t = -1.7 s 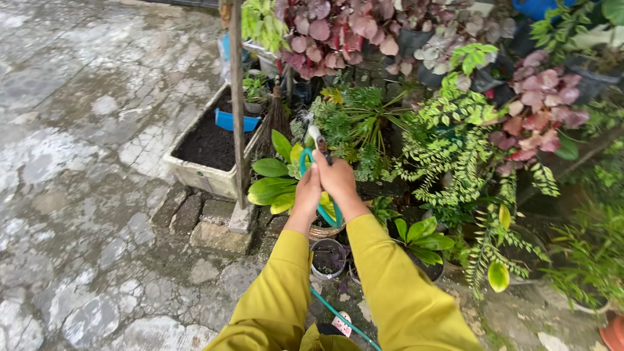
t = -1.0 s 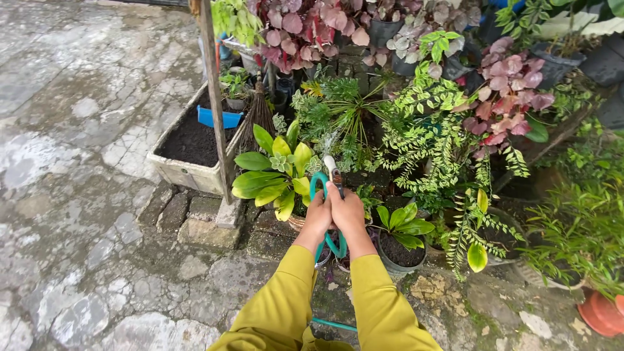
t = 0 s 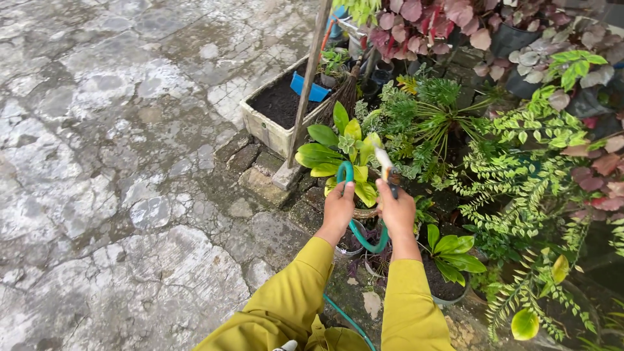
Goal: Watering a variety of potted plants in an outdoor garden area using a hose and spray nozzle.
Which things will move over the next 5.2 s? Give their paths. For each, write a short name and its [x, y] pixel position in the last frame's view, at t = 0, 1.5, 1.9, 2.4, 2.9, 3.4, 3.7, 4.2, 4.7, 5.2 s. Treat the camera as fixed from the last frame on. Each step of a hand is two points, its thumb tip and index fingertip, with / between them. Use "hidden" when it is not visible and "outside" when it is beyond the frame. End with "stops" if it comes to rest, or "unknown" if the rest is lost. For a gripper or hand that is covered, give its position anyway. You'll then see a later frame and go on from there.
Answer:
orange and white spray nozzle: [386, 170] [151, 150] outside outside outside outside outside outside outside outside
green garden hose: [345, 171] [13, 199] outside outside outside outside outside outside outside outside
left hand: [352, 183]/[354, 183] outside/[13, 240] outside outside outside outside outside outside outside outside
right hand: [379, 181]/[379, 190] [142, 159]/[149, 161] outside/[3, 156] outside outside outside outside outside outside outside

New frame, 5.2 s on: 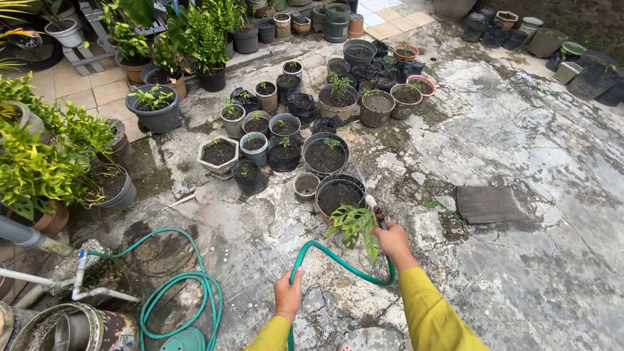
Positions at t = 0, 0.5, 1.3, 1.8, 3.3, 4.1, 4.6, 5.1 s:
orange and white spray nozzle: [377, 214] [401, 199] [420, 228] outside outside [438, 236] [408, 160] [411, 148]
green garden hose: [311, 244] [344, 235] [353, 242] [452, 335] outside outside outside [303, 281]
left hand: [301, 268]/[302, 273] [337, 256]/[337, 268] [347, 272]/[343, 280] outside outside outside outside outside
right hand: [372, 229]/[378, 226] [400, 214]/[403, 214] [416, 248]/[417, 239] outside outside [440, 244]/[414, 222] [405, 141]/[399, 139] [408, 129]/[399, 128]

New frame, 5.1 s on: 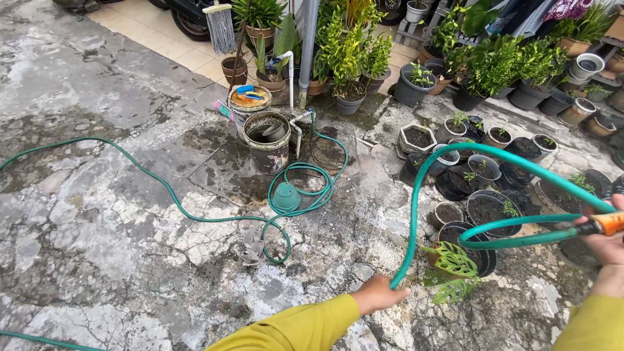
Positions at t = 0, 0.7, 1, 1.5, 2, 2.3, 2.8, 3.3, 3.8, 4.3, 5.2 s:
orange and white spray nozzle: [606, 224] [488, 90] [430, 6] [401, 16] outside outside outside outside outside stops
green garden hose: [416, 195] [329, 125] [360, 86] [373, 22] [366, 14] [363, 9] [357, 4] [355, 2] [365, 2] [376, 4] [375, 3]
left hand: [409, 293]/[393, 303] [311, 201]/[303, 205] [328, 134]/[319, 112] [374, 42]/[374, 51] [366, 31]/[368, 41] [360, 28]/[363, 35] [351, 31]/[354, 39] [347, 28]/[349, 36] [358, 27]/[360, 34] [367, 25]/[368, 32] [372, 17]/[370, 23]
right hand: [623, 204]/[614, 200] [489, 93]/[471, 86] [430, 21]/[414, 7] [399, 19]/[393, 16] outside outside outside outside outside outside outside

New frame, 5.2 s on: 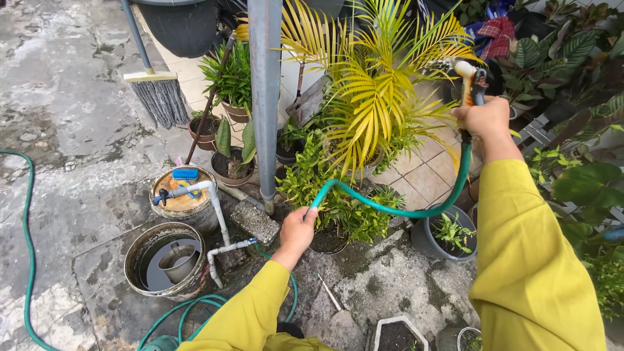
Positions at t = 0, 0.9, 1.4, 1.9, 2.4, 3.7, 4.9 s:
orange and white spray nozzle: [470, 90] [511, 50] [468, 104] [450, 115] [452, 143] [488, 242] [313, 170]
green garden hose: [332, 182] [341, 171] [347, 183] [334, 177] [338, 189] [340, 253] [191, 230]
left hand: [314, 208]/[314, 213] [318, 202]/[317, 209] [329, 208]/[327, 214] [321, 207]/[320, 216] [319, 214]/[319, 223] [318, 275]/[320, 283] [187, 272]/[198, 277]
right hand: [452, 111]/[463, 108] [485, 72]/[504, 70] [451, 119]/[464, 117] [435, 136]/[439, 128] [439, 166]/[440, 151] [470, 250]/[478, 255] [297, 191]/[314, 189]

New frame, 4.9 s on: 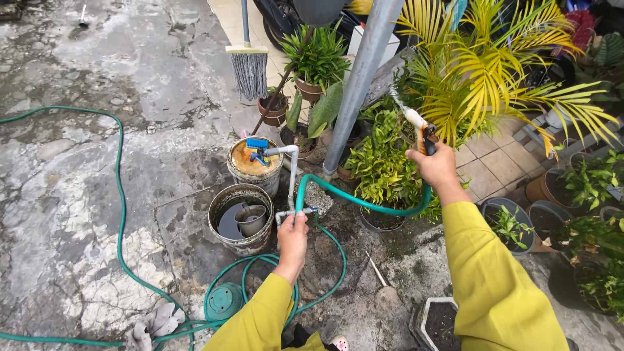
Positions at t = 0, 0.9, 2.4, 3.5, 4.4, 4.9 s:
orange and white spray nozzle: [423, 135] [397, 122] [454, 142] [530, 150] outside outside
green garden hose: [308, 177] [318, 161] [423, 200] [431, 150] [500, 116] [564, 71]
left hand: [300, 213]/[307, 219] [318, 181]/[323, 189] [466, 160]/[467, 154] [432, 165]/[421, 146] [479, 130]/[478, 133] [549, 89]/[545, 100]
right hand: [406, 152]/[419, 152] [382, 147]/[397, 142] [442, 164]/[451, 156] [512, 161]/[515, 158] outside outside

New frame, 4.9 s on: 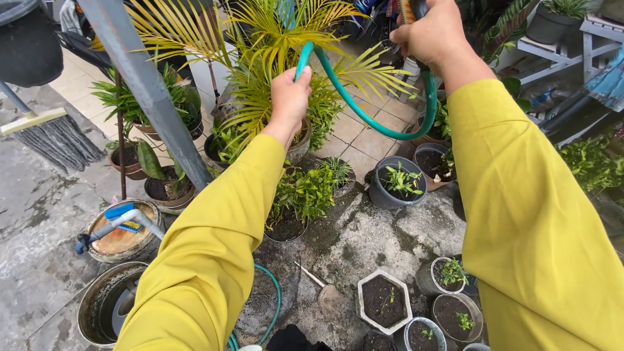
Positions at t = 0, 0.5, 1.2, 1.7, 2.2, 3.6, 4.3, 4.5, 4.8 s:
orange and white spray nozzle: [411, 12] outside outside [493, 76] [577, 97] [365, 129] [293, 73] [311, 98] [321, 125]
green garden hose: [310, 47] [320, 74] [312, 93] [363, 119] [388, 129] [283, 142] [193, 144] [186, 183] [166, 241]
left hand: [311, 68]/[314, 79] [300, 69]/[303, 76] [278, 99]/[284, 104] [351, 136]/[353, 139] [372, 149]/[375, 152] [272, 154]/[277, 157] [189, 170]/[201, 175] [173, 212]/[186, 223] [153, 279]/[162, 296]
right hand: [392, 35]/[401, 15] outside [345, 12]/[355, 7] [474, 91]/[485, 96] [547, 112]/[562, 115] [352, 143]/[368, 154] [282, 104]/[297, 98] [296, 126]/[312, 121] [303, 147]/[315, 147]

